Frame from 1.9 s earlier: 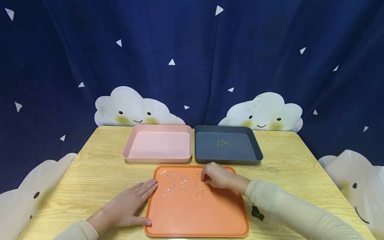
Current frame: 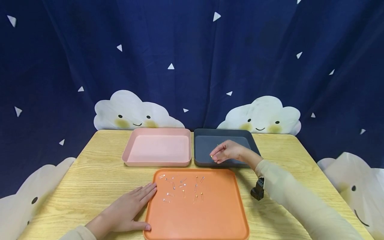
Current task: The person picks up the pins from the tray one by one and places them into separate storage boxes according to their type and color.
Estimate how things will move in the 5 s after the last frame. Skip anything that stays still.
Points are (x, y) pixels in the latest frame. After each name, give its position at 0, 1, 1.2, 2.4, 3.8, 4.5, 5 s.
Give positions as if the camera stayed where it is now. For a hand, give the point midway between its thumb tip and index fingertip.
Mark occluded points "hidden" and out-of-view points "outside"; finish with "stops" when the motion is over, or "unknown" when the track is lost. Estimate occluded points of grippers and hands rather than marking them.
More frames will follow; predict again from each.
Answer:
gold safety pin: (212, 157) (217, 145) (215, 145) (213, 149) stops
gold safety pin: (202, 196) (202, 196) (202, 196) (203, 195) (206, 191) (209, 178) (215, 160)
right hand: (214, 158) (220, 144) (219, 144) (206, 190) (210, 189) (212, 178) (216, 158)

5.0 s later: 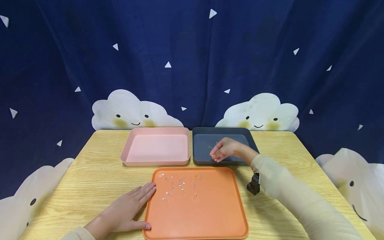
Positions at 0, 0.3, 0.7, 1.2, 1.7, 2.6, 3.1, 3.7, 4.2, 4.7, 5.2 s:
gold safety pin: (214, 158) (215, 148) (216, 140) (222, 144) (222, 148) stops
gold safety pin: (195, 196) (195, 196) (195, 196) (195, 196) (195, 196) (196, 197) (205, 193) (207, 194) (206, 189) (210, 173) (215, 150)
right hand: (214, 157) (216, 148) (218, 140) (225, 143) (210, 145) (199, 195) (208, 190) (209, 192) (210, 187) (212, 172) (217, 150)

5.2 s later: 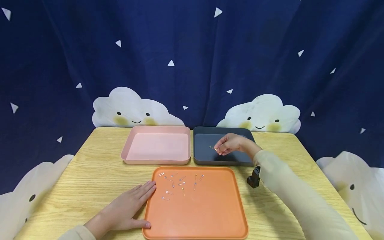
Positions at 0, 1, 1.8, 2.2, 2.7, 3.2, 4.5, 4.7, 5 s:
gold safety pin: (217, 150) (225, 139) (225, 145) stops
gold safety pin: (196, 177) (196, 177) (196, 177) (196, 177) (195, 177) (198, 188) (203, 192) stops
right hand: (218, 150) (227, 140) (223, 142) (205, 156) (198, 178) (202, 188) (207, 192) stops

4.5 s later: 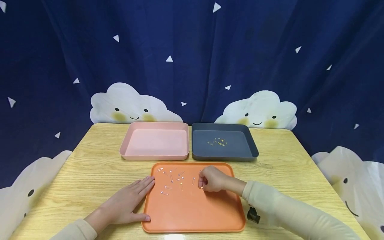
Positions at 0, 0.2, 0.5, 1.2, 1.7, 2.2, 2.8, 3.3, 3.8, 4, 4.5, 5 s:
gold safety pin: (202, 187) (202, 187) (203, 185) (211, 162) (217, 143) (224, 140) (226, 136) (224, 140) hidden hidden hidden hidden
gold safety pin: (181, 186) (181, 186) (181, 186) (181, 186) (181, 186) (181, 186) (181, 186) (181, 186) (181, 186) (181, 186) (184, 198) (201, 203)
right hand: (205, 187) (205, 187) (206, 185) (212, 161) (219, 145) (225, 140) (229, 136) (223, 137) (198, 159) (189, 179) (191, 200) (203, 202)

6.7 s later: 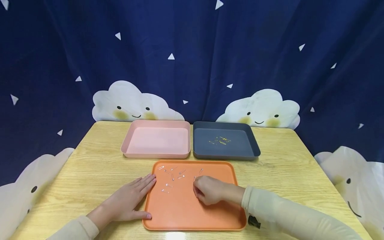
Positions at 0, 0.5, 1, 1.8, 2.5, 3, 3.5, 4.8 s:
gold safety pin: (196, 196) (198, 190) (203, 177) (212, 147) (219, 137) (223, 139) hidden hidden
left hand: (156, 197) (156, 197) (156, 197) (156, 197) (156, 197) (157, 196) (157, 196) (164, 200)
right hand: (200, 194) (202, 190) (207, 175) (216, 147) (223, 137) (227, 135) (225, 144) (239, 195)

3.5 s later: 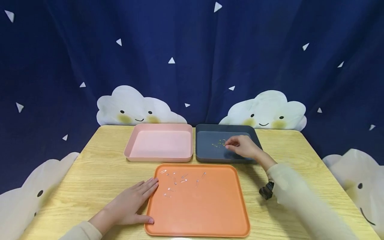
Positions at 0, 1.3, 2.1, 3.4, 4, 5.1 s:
silver safety pin: (167, 195) (167, 195) (167, 195) (167, 197) (169, 189) (162, 137)
left hand: (158, 201) (165, 204) (166, 203) (166, 196) (170, 187) (165, 132)
right hand: (227, 147) (241, 200) (243, 204) stops

